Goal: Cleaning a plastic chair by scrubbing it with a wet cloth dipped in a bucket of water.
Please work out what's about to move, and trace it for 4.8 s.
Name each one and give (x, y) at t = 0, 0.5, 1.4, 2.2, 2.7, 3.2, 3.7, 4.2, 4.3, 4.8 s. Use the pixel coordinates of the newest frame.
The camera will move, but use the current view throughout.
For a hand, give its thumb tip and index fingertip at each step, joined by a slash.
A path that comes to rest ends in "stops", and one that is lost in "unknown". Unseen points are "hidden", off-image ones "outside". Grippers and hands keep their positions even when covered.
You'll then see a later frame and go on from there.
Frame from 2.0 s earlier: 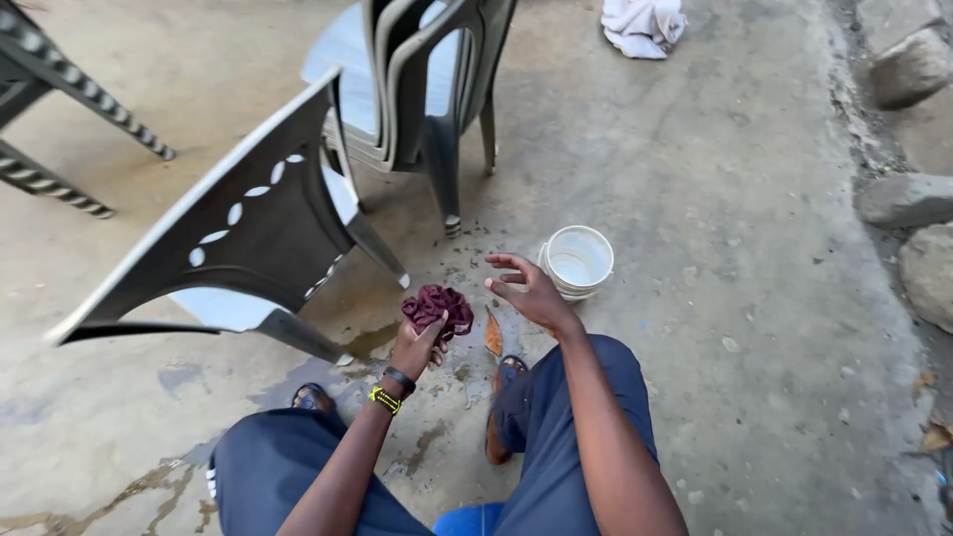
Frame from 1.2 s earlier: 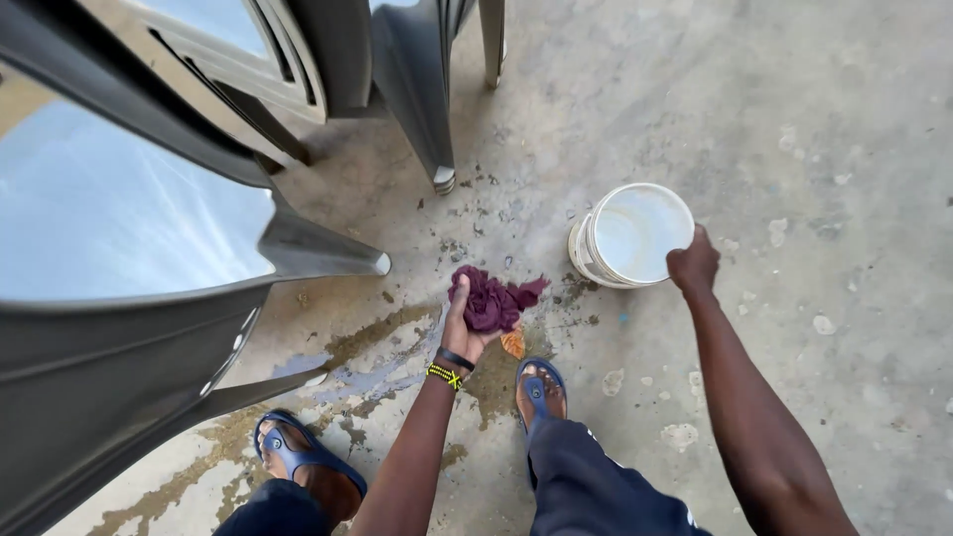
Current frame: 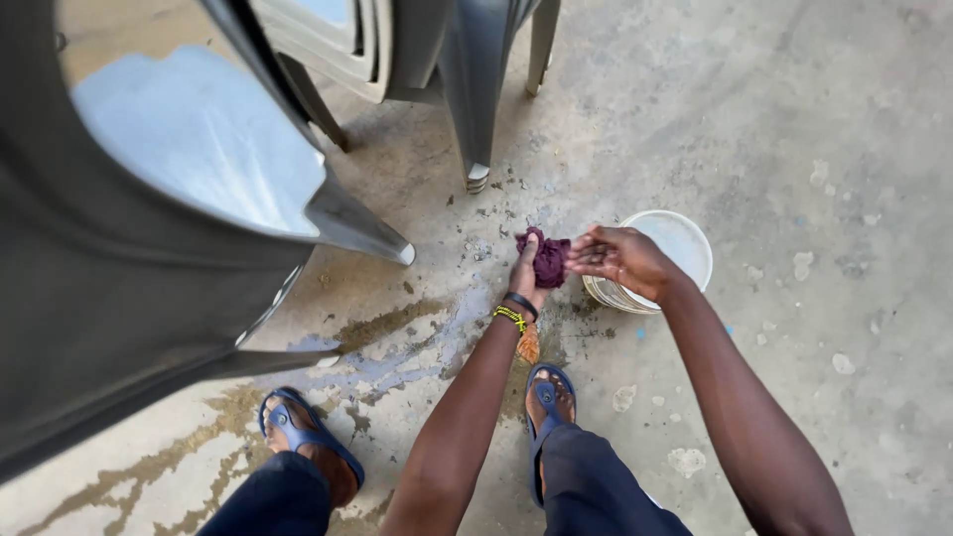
maroon cloth: (546, 259) (526, 243) (549, 253) (561, 236) (570, 296) (602, 255) (568, 269) (604, 265) (627, 243) (541, 288)
left hand: (536, 241)/(545, 243) (529, 232)/(524, 233) (564, 254)/(543, 253) (589, 246)/(579, 242) (626, 321)/(591, 276) (507, 332)/(518, 292) (541, 292)/(539, 223) (605, 317)/(553, 207) (565, 306)/(570, 199) (528, 261)/(536, 251)
right hand: (588, 226)/(576, 246) (627, 246)/(631, 247) (640, 229)/(636, 236) (581, 193)/(571, 201) (615, 418)/(553, 382) (559, 241)/(572, 237) (548, 307)/(554, 262) (549, 239)/(556, 254) (570, 254)/(582, 256) (518, 299)/(536, 291)

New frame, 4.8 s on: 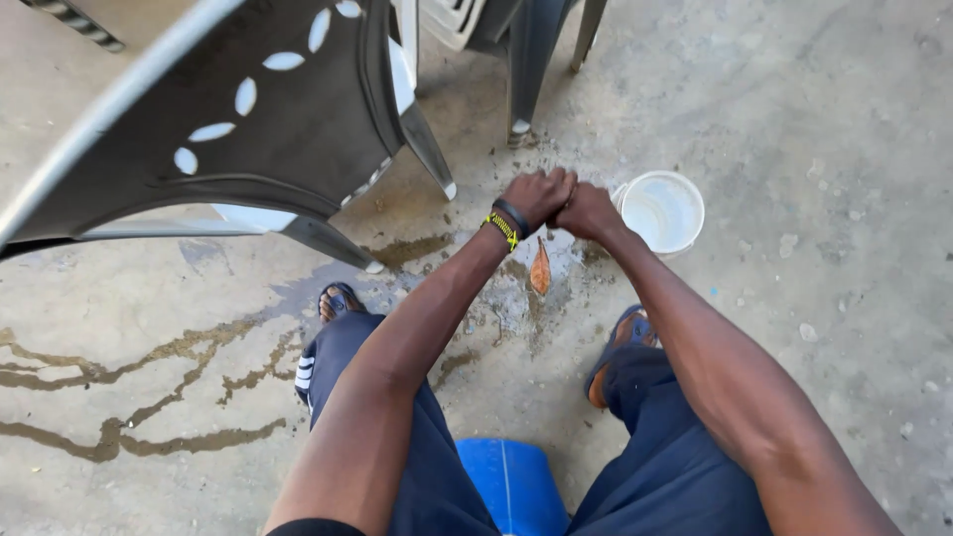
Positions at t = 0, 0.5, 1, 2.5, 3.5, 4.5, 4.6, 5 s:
maroon cloth: (563, 213) (557, 212) (551, 211) (580, 196) (632, 241) (552, 232) (559, 235) (561, 223)
single grey plastic chair: (268, 141) (268, 141) (268, 141) (268, 141) (312, 120) (386, 193) (404, 169) (401, 181)
left hand: (556, 193)/(563, 185) (558, 210)/(553, 201) (554, 230)/(548, 233) (594, 221)/(581, 190) (280, 133)/(298, 128) (220, 214)/(227, 152) (50, 293)/(128, 279) outside/(88, 187)
right hand: (545, 217)/(559, 216) (565, 201)/(570, 194) (558, 212)/(557, 196) (590, 216)/(595, 182) (640, 222)/(643, 215) (513, 249)/(535, 199) (518, 253)/(535, 213) (533, 220)/(549, 200)

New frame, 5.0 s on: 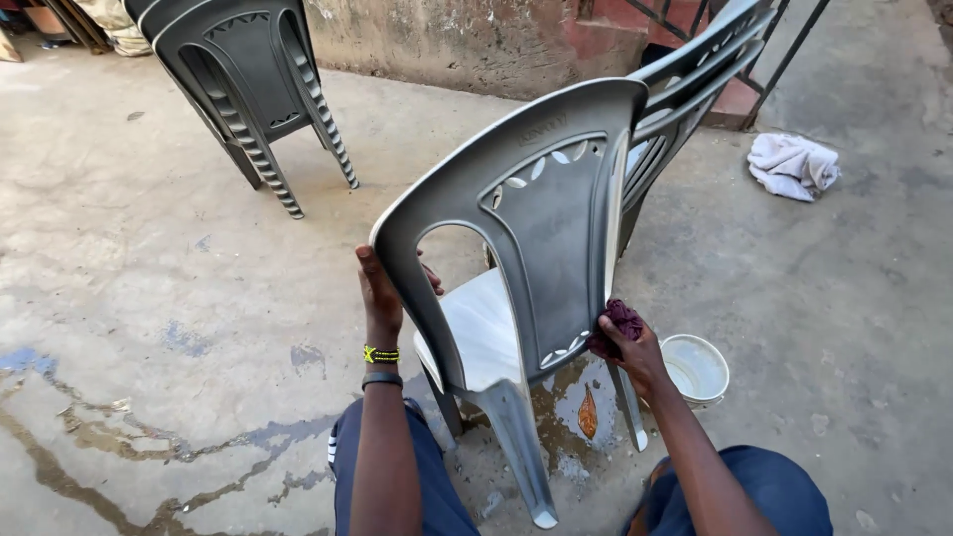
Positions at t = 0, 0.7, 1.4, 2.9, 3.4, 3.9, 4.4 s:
maroon cloth: (616, 326) (523, 216) (533, 223) (441, 337) (456, 325) (462, 339) (469, 389)
left hand: (362, 254)/(427, 243) (376, 259)/(416, 280) (376, 259)/(413, 279) (388, 233)/(391, 196) (407, 228)/(406, 197) (411, 229)/(411, 197) (403, 221)/(405, 193)
right hand: (599, 319)/(608, 314) (507, 231)/(521, 194) (516, 242)/(508, 223) (452, 352)/(424, 333) (467, 335)/(447, 298) (489, 350)/(454, 304) (479, 398)/(454, 374)

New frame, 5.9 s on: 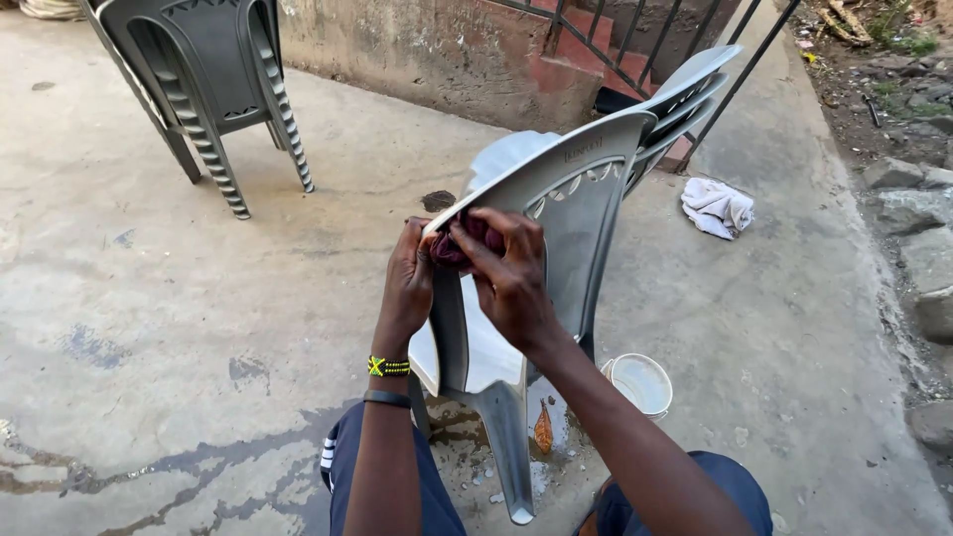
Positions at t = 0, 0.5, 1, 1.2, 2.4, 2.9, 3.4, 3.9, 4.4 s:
maroon cloth: (465, 244) (434, 377) (500, 364) (536, 358) (567, 371) (546, 334) (701, 274) (676, 276) (503, 177)
single grey plastic chair: (529, 283) (539, 278) (553, 271) (549, 265) (591, 313) (538, 304) (553, 320) (497, 277) (485, 293)
left hand: (427, 230)/(442, 237) (422, 229)/(430, 238) (411, 228)/(415, 242) (412, 233)/(420, 246) (594, 175)/(548, 191) (537, 221)/(497, 233) (546, 208)/(504, 216) (481, 127)/(438, 168) (471, 158)/(435, 200)
right hand: (475, 248)/(461, 222) (420, 334)/(415, 311) unknown

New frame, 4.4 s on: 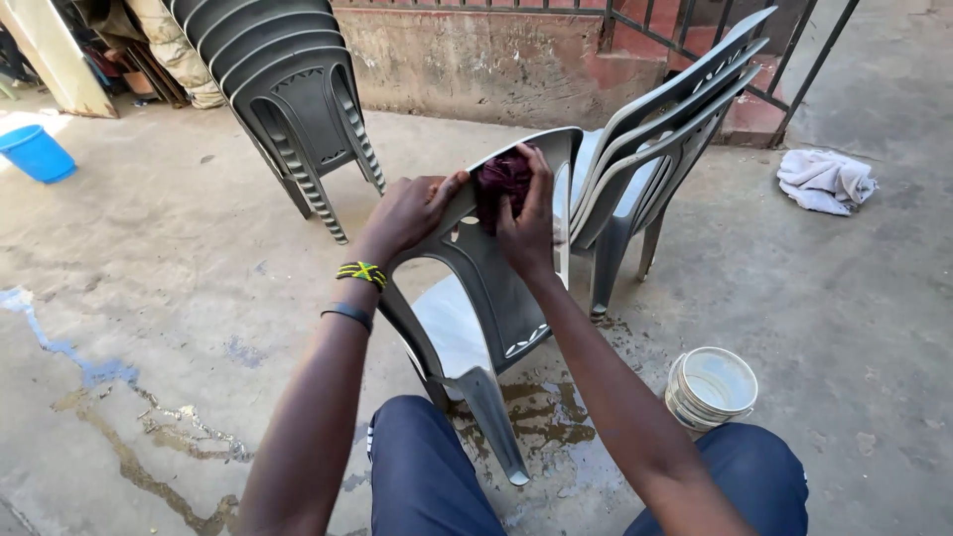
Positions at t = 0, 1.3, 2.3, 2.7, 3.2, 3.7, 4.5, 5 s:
maroon cloth: (502, 185) (575, 275) (619, 240) (581, 244) (560, 250) (608, 219) (586, 207) (554, 226)
single grey plastic chair: (491, 283) (526, 293) (548, 285) (528, 286) (520, 278) (528, 286) (533, 275) (524, 251)
left hand: (465, 173)/(446, 211) (537, 208)/(505, 238) (535, 255)/(516, 258) (530, 265)/(517, 275) (527, 273)/(515, 274) (529, 268)/(504, 287) (515, 244)/(490, 266) (480, 259)/(467, 258)
right hand: (506, 196)/(518, 148) (577, 277)/(592, 251) (623, 243)/(633, 230) (565, 253)/(592, 226) (536, 262)/(560, 246) (600, 222)/(621, 205) (575, 206)/(603, 195) (548, 226)/(568, 207)

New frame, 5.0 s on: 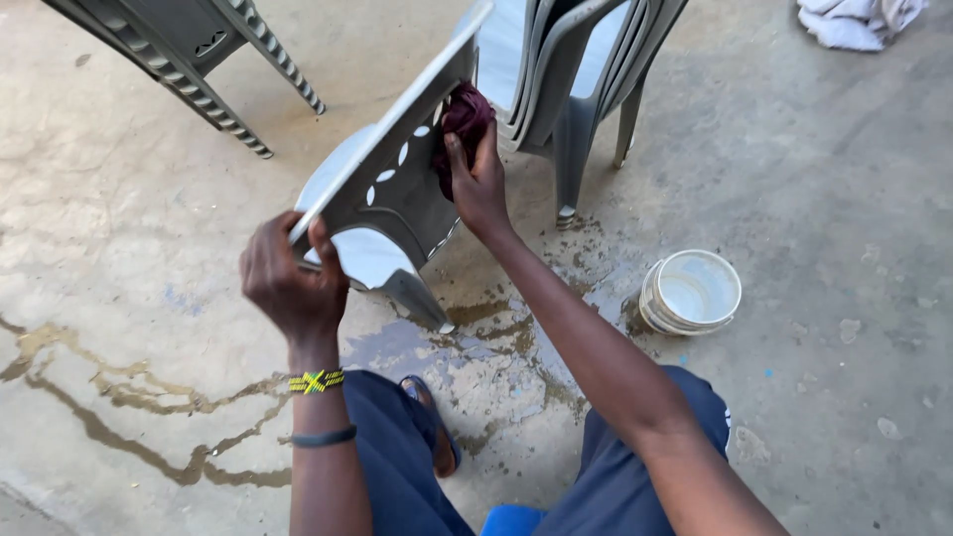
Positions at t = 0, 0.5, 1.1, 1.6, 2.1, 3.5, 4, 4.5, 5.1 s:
maroon cloth: (463, 131) (617, 17) (643, 8) (487, 120) (452, 222) (466, 192) (475, 182) (451, 234) (470, 234)
single grey plastic chair: (399, 194) (367, 200) (368, 191) (369, 197) (357, 198) (404, 189) (404, 193) (407, 196) (409, 201)
short stack of grey plastic chairs: (566, 74) (511, 41) (539, 43) (427, 49) stops
left hand: (319, 223)/(308, 217) (255, 257)/(272, 260) (257, 250)/(273, 261) (266, 249)/(274, 264) (265, 246)/(269, 266) (413, 235)/(418, 225) (407, 234)/(424, 245) (398, 253)/(419, 245) (401, 253)/(409, 231)
right hand: (451, 133)/(483, 96) (596, 15)/outside outside (489, 101)/(497, 81) (445, 220)/(466, 198) (461, 183)/(483, 175) (469, 159)/(498, 173) (442, 239)/(469, 218) (467, 218)/(482, 219)

